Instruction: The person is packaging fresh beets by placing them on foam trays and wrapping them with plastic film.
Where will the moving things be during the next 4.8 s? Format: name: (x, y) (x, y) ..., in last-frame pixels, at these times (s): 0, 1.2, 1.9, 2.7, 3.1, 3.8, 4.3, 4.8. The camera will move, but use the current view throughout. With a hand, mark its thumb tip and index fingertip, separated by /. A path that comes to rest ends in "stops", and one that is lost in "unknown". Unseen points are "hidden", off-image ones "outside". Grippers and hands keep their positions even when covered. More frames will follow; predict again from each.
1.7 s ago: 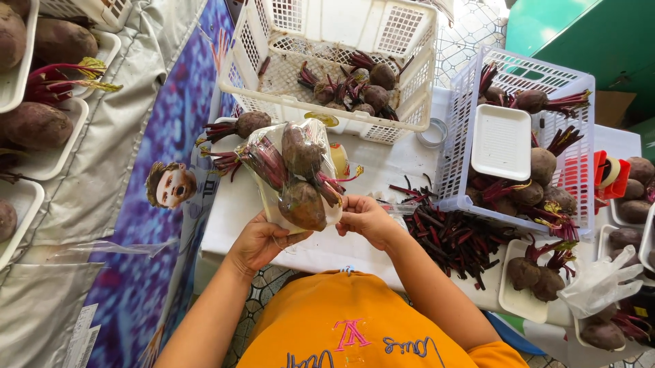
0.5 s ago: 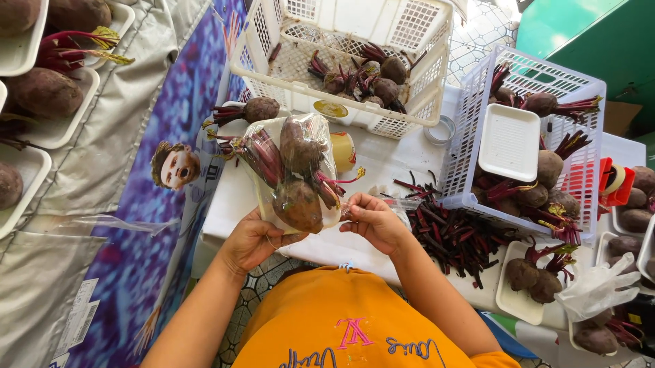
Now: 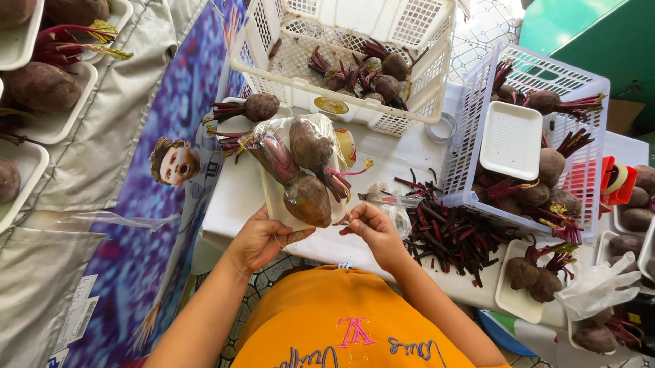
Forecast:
foam tray of three beets wrapped in plastic film: (300, 172) (352, 206) (371, 213) (367, 229) (369, 233) (360, 239) stops
left hand: (290, 231)/(295, 192) (313, 256)/(317, 219) (330, 254)/(320, 208) (336, 204)/(338, 206) (322, 209)/(326, 208) (329, 231)/(348, 217) (315, 224)/(316, 208) (309, 220)/(315, 214)
right hand: (351, 219)/(351, 220) (370, 251)/(367, 219) (385, 259)/(382, 222) (384, 271)/(384, 249) (392, 276)/(387, 239) (384, 275)/(378, 239) (390, 273)/(378, 239) (384, 269)/(378, 235)

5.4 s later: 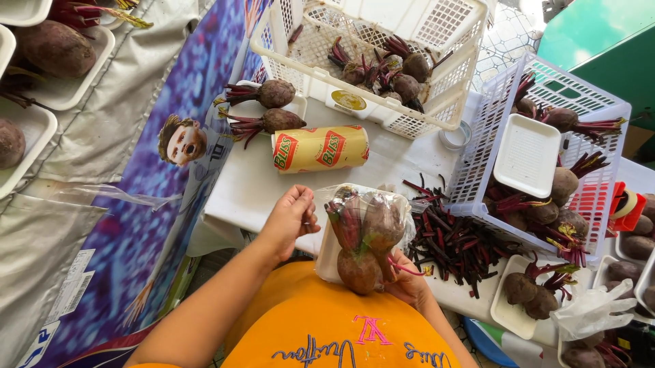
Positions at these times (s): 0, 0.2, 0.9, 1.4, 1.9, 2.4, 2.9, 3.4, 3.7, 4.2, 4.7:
foam tray of three beets wrapped in plastic film: (362, 237) (357, 238) (338, 237) (337, 236) (340, 236) (339, 234) (339, 234) (337, 235) (336, 231) (339, 235) (340, 235)
left hand: (312, 193)/(310, 201) (305, 189)/(309, 198) (303, 197)/(316, 197) (296, 200)/(304, 201) (294, 203)/(301, 205) (292, 202)/(299, 206) (293, 201)/(300, 204) (294, 201)/(301, 204) (293, 200)/(300, 204) (297, 200)/(304, 204) (299, 199)/(307, 204)
right hand: (386, 271)/(379, 236) (381, 274)/(370, 237) (403, 231)/(388, 216) (380, 211)/(378, 215) (405, 201)/(401, 204) (398, 235)/(398, 231) (380, 249)/(374, 240) (371, 258)/(370, 256) (370, 257)/(370, 254) (380, 266)/(375, 259) (391, 252)/(382, 249)

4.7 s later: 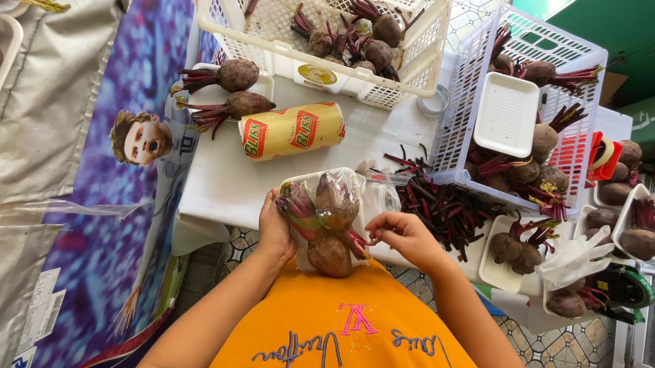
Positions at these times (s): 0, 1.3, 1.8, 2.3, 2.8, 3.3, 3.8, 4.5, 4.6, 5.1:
foam tray of three beets wrapped in plastic film: (323, 221) (336, 224) (336, 226) (339, 227) (341, 226) (343, 228) (351, 231) (342, 225) stops
left hand: (275, 189)/(285, 193) (280, 191)/(288, 196) (277, 193)/(286, 198) (279, 191)/(290, 196) (268, 177)/(280, 180) (326, 174)/(331, 183) (337, 192)/(341, 186) (326, 182)/(340, 186) (329, 186)/(334, 195) (313, 188)/(328, 198)
right hand: (375, 234)/(366, 232) (389, 177)/(388, 182) (379, 180)/(379, 194) (378, 181)/(374, 190) (378, 181)/(374, 190) (380, 184)/(373, 193) (381, 188)/(368, 187) (378, 180)/(368, 189) (378, 179)/(369, 190) (394, 178)/(387, 189)

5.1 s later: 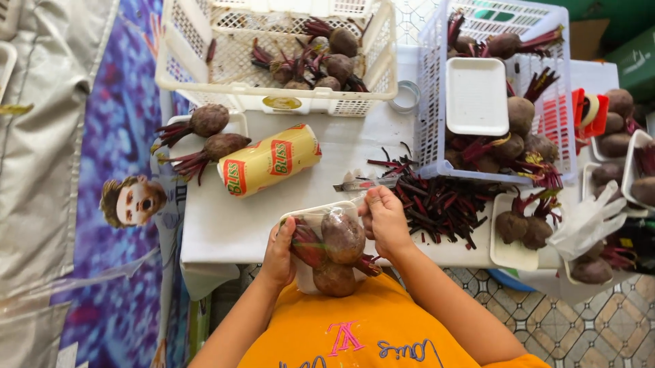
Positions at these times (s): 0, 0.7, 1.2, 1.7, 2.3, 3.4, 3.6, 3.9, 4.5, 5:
foam tray of three beets wrapped in plastic film: (327, 248) (323, 249) (326, 250) (315, 238) (317, 196) (345, 232) stops
left hand: (291, 215)/(309, 221) (285, 216)/(310, 214) (287, 212)/(316, 210) (272, 206)/(300, 203) (260, 205)/(291, 186) (312, 250)/(313, 222) (314, 243)/(315, 227) (319, 244)/(312, 229) (320, 223)/(318, 227) (322, 224)/(320, 225)
right hand: (370, 187)/(365, 200) (332, 199)/(331, 210) (330, 205)/(321, 213) (332, 197)/(310, 210) (380, 175)/(336, 178) (390, 174)/(345, 183) (388, 181)/(352, 189) (384, 178)/(351, 188) (377, 178)/(349, 188) (383, 179)/(349, 188)

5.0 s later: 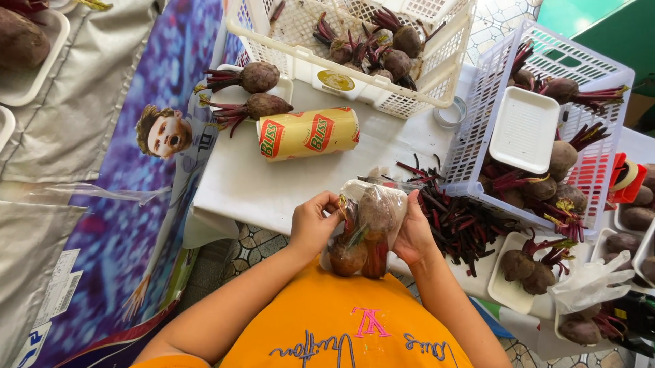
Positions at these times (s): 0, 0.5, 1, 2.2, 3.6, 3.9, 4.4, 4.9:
left hand: (346, 208)/(343, 209) (342, 217)/(340, 218) (327, 208)/(328, 214) (317, 203)/(317, 207) (329, 200)/(325, 203) (319, 195)/(322, 201) (330, 195)/(333, 206) (336, 194)/(336, 196)

